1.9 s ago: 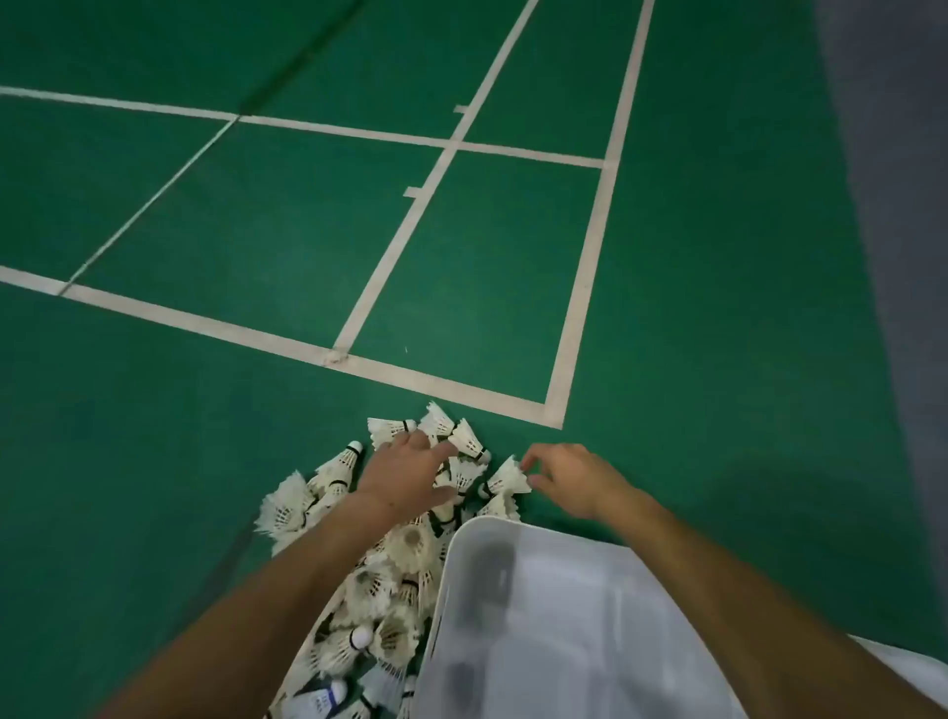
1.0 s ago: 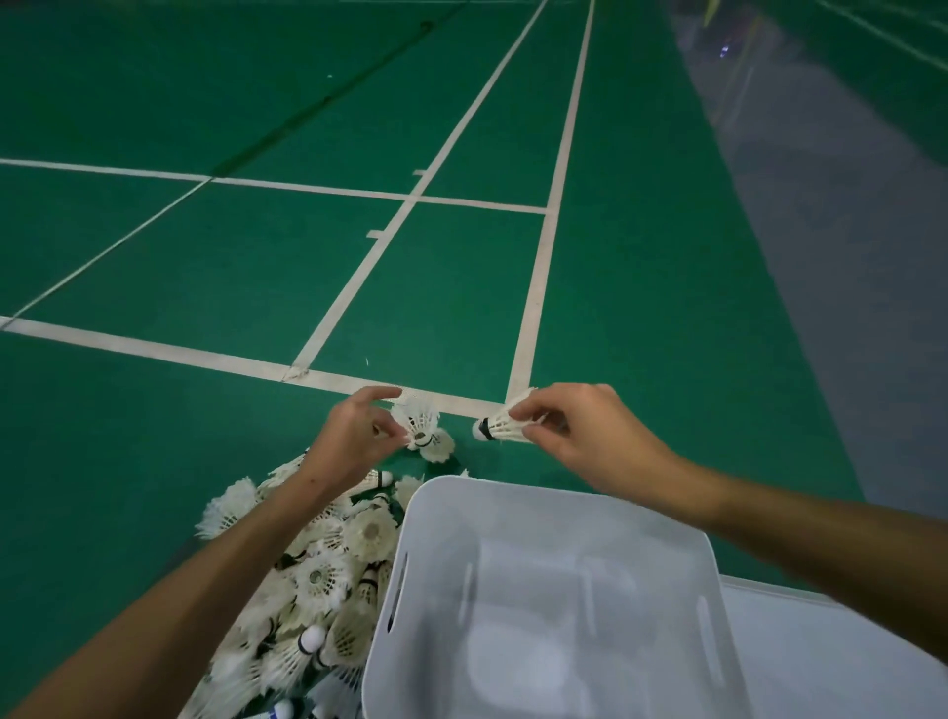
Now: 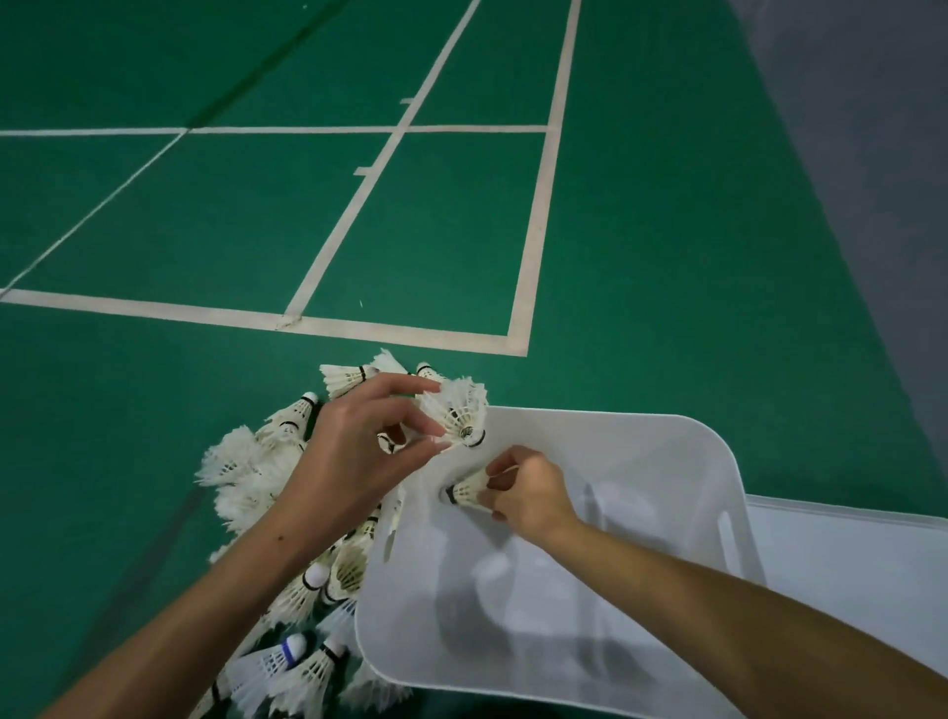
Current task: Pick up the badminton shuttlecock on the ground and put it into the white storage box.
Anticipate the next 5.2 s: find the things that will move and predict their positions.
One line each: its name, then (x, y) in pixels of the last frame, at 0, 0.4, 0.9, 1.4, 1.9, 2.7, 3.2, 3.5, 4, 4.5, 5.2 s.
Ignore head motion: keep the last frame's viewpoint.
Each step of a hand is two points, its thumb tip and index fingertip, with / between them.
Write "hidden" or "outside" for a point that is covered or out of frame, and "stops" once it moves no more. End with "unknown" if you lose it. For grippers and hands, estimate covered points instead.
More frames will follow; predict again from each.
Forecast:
white feather shuttlecock: (459, 411) (499, 444) (540, 494) (504, 495) hidden hidden hidden hidden (497, 496) stops
white feather shuttlecock: hidden hidden (451, 489) (468, 501) (472, 506) (522, 526) (541, 497) (522, 493) stops
left hand: (438, 445)/(435, 442) (479, 475)/(477, 469) (458, 493)/(468, 450) (439, 492)/(481, 453) (454, 499)/(484, 472) (504, 518)/(520, 460) (471, 502)/(478, 478) (486, 516)/(485, 475) (416, 481)/(421, 468) (374, 428)/(369, 410) (413, 431)/(405, 422)
right hand: (484, 501)/(493, 483) (529, 484)/(537, 409) (552, 508)/(561, 509) (523, 504)/(527, 519) (513, 497)/(519, 472) (542, 532)/(545, 525) (562, 502)/(560, 497) (536, 504)/(534, 499) (519, 474)/(510, 464) (438, 370)/(435, 372) (450, 394)/(435, 379)

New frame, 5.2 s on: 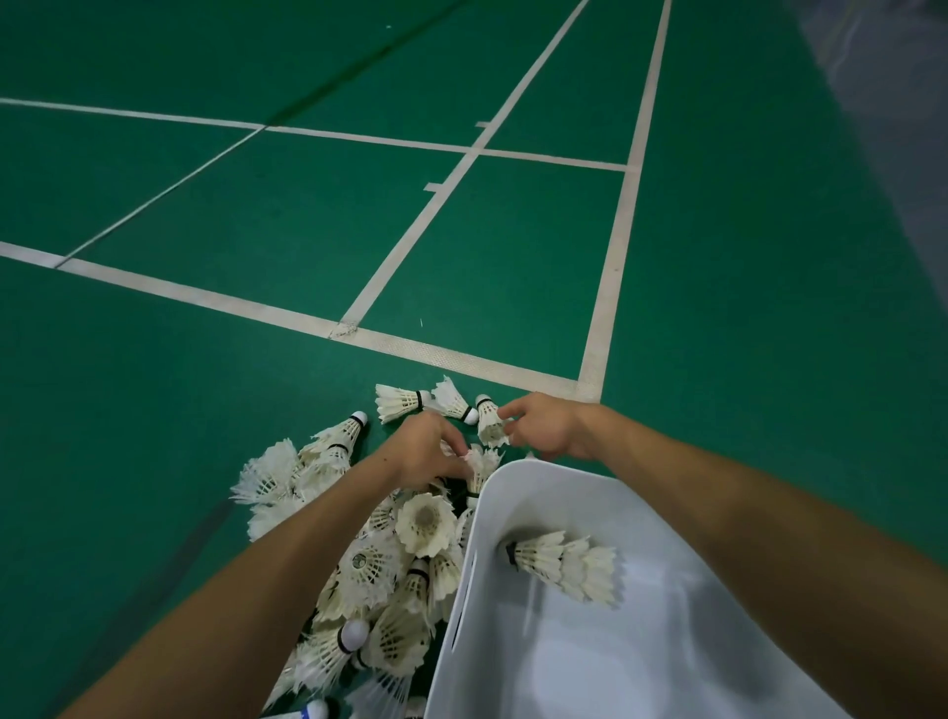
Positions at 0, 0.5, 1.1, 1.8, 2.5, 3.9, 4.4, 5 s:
white feather shuttlecock: (490, 421) (505, 427) (505, 413) (700, 467) (631, 623) (634, 597) hidden hidden
white feather shuttlecock: hidden (462, 448) (471, 440) (633, 504) (565, 670) (720, 616) (634, 568) hidden
white feather shuttlecock: hidden (424, 422) (436, 422) (584, 448) hidden (570, 646) (564, 618) (622, 691)
left hand: (473, 475)/(464, 463) (451, 448)/(441, 437) (459, 444)/(450, 433) (601, 515)/(593, 498) (564, 660)/(564, 628) (566, 665)/(597, 562) (563, 632)/(587, 537) outside/(666, 676)
right hand: (521, 440)/(501, 418) (551, 432)/(529, 428) (530, 425)/(507, 406) (736, 490)/(741, 480) (671, 630)/(657, 630) (729, 626)/(747, 640) (648, 574)/(649, 569) (657, 718)/(614, 639)

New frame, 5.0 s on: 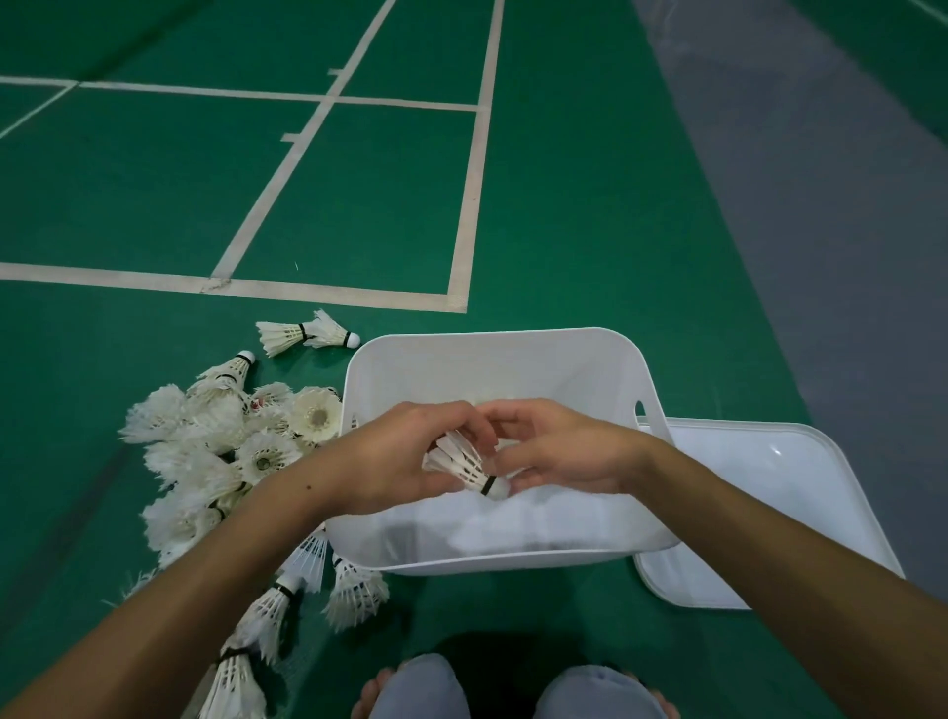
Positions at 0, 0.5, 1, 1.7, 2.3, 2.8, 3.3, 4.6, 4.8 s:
white feather shuttlecock: (465, 464) (524, 408) (543, 411) (522, 417) stops
white feather shuttlecock: (315, 415) (315, 415) (315, 415) (315, 415) (315, 415) (315, 415) (315, 415) (397, 342) (513, 364)
white feather shuttlecock: hidden hidden hidden hidden hidden hidden hidden (299, 357) (390, 390)
white feather shuttlecock: hidden hidden hidden hidden hidden hidden hidden (236, 386) (324, 391)
left hand: (466, 480)/(489, 442) (468, 433)/(462, 399) (464, 454)/(444, 416) (461, 456)/(447, 410) (442, 415)/(446, 388) (202, 512)/(201, 493) (261, 450)/(235, 440) (273, 359)/(265, 361) (357, 380)/(351, 370)
right hand: (487, 471)/(458, 436) (539, 417)/(550, 423) (561, 400)/(576, 413) (541, 422)/(531, 419) (514, 402)/(516, 380) (319, 405)/(311, 402) (317, 381)/(301, 386) (426, 338)/(423, 321) (541, 368)/(536, 352)

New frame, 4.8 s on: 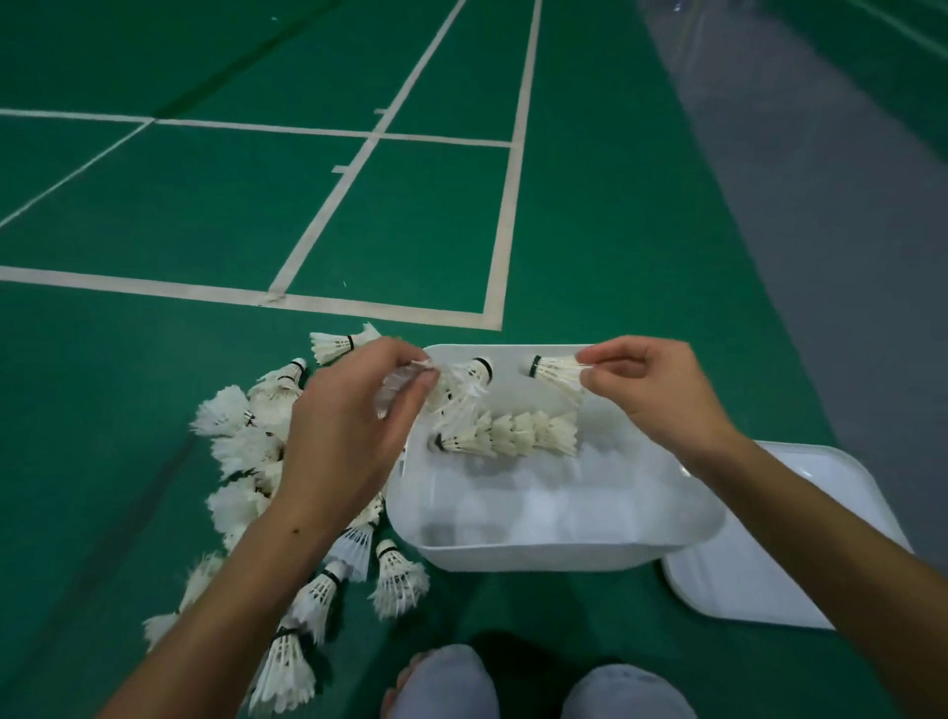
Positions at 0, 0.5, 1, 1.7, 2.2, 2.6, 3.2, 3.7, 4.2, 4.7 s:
white feather shuttlecock: (558, 372) (510, 496) (465, 547) (460, 540) stops
white feather shuttlecock: (464, 384) (481, 425) (492, 393) (491, 427) (525, 436) (503, 515) (494, 528) stops
white feather shuttlecock: (400, 385) (431, 407) (457, 436) (457, 463) (459, 448) (467, 438) (469, 443) (503, 472) (520, 527) (511, 532)
left hand: (428, 377)/(422, 369) (460, 404)/(450, 392) (472, 377)/(458, 384) (476, 398)/(463, 410) (492, 411)/(472, 393) (484, 409)/(476, 361) (484, 440)/(482, 437) (505, 468)/(512, 445) (499, 522)/(490, 493) (507, 464)/(502, 457)
right hand: (585, 377)/(581, 362) (538, 498)/(534, 473) (483, 542)/(487, 524) (502, 467)/(505, 439) (536, 448)/(541, 455) (515, 521)/(521, 519) (523, 476)/(527, 450) (523, 465)/(530, 462) (537, 526)/(543, 529) (544, 506)/(546, 508)

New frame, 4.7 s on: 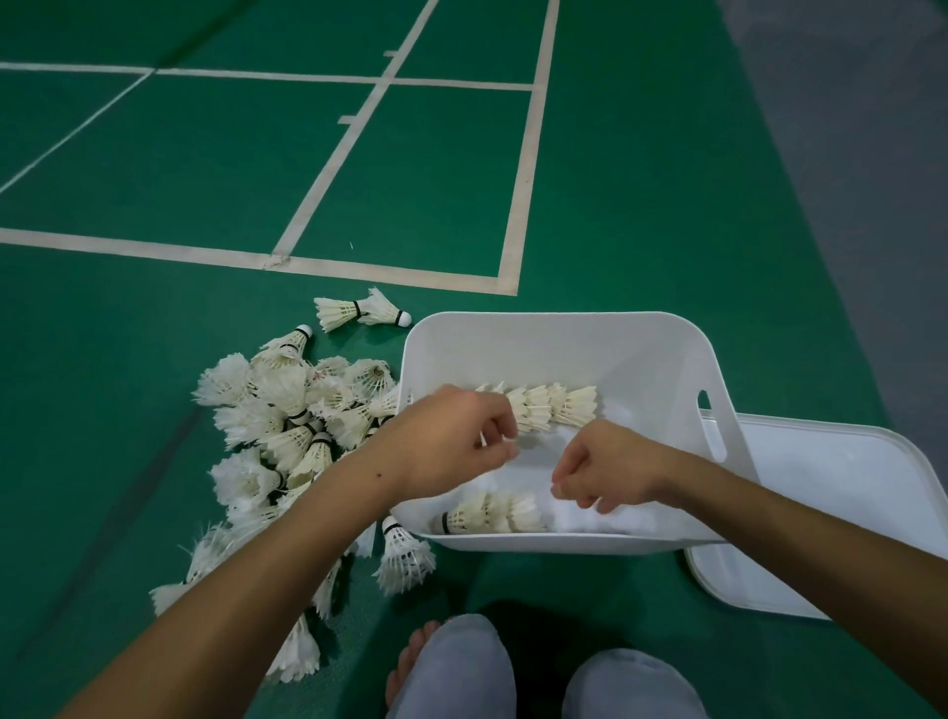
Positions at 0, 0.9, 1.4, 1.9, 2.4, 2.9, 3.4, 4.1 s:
white feather shuttlecock: hidden (390, 402) (390, 402) (361, 385) (359, 308) (587, 427) (553, 502) (548, 512)
white feather shuttlecock: hidden (363, 473) (363, 473) (325, 440) (320, 367) (436, 391) (457, 391) (514, 412)
white feather shuttlecock: hidden hidden hidden hidden (296, 455) (390, 476) (410, 474) (459, 470)
left hand: (516, 445)/(512, 436) (362, 499)/(338, 452) (366, 492)/(338, 446) (335, 453)/(299, 422) (326, 392)/(279, 353) (446, 428)/(403, 366) (467, 425)/(429, 361) (533, 433)/(500, 374)
right hand: (557, 487)/(559, 489) (371, 357)/(373, 362) (389, 366)/(389, 368) (357, 352)/(358, 364) (387, 300)/(392, 285) (597, 428)/(601, 409) (572, 506)/(559, 484) (545, 442)/(540, 413)

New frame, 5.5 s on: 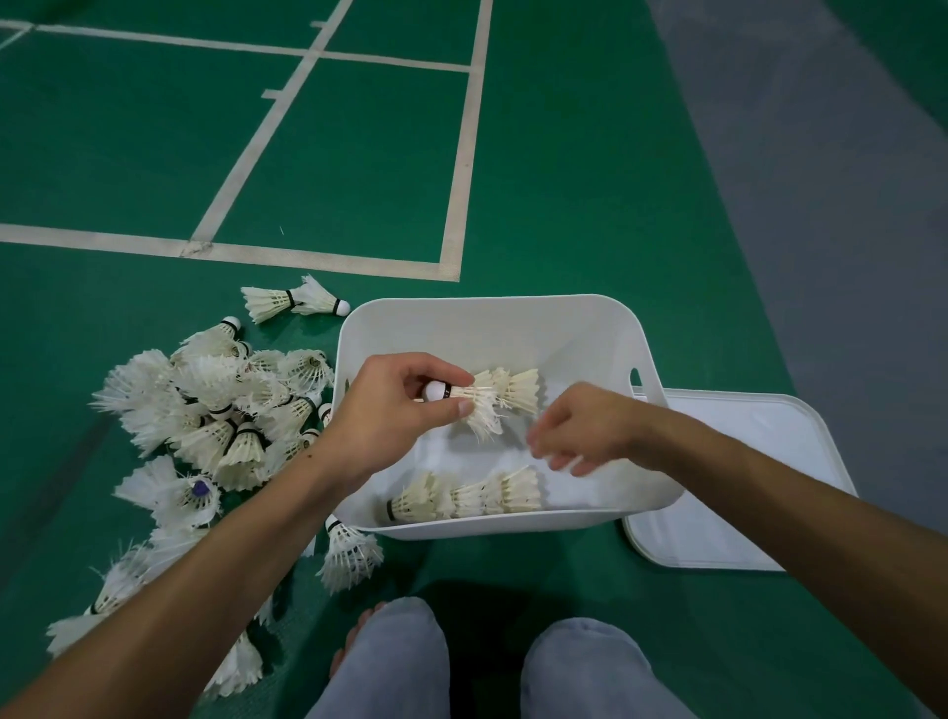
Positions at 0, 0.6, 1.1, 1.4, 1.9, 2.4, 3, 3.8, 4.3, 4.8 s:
white feather shuttlecock: (467, 403) (519, 400) (542, 489) (531, 493) stops
white feather shuttlecock: hidden hidden (305, 373) (305, 373) (305, 373) (305, 373) (307, 368) (265, 303) (476, 340) (582, 457)
bunch of white shuttlecocks: hidden hidden hidden hidden hidden hidden (282, 402) (222, 356) (354, 384) (411, 403)
left hand: (466, 408)/(468, 382) (489, 428)/(480, 401) (442, 483)/(465, 454) (444, 473)/(465, 451) (293, 448)/(293, 435) (291, 471)/(258, 431) (279, 394)/(249, 373) (193, 335)/(185, 330) (330, 343)/(327, 350) (402, 368)/(393, 375)
right hand: (536, 449)/(535, 451) (539, 399)/(552, 400) (551, 489)/(572, 485) (551, 509)/(555, 502) (474, 404)/(468, 402) (275, 354)/(271, 359) (318, 341)/(317, 357) (325, 284)/(270, 271) (499, 342)/(499, 344) (582, 426)/(594, 422)

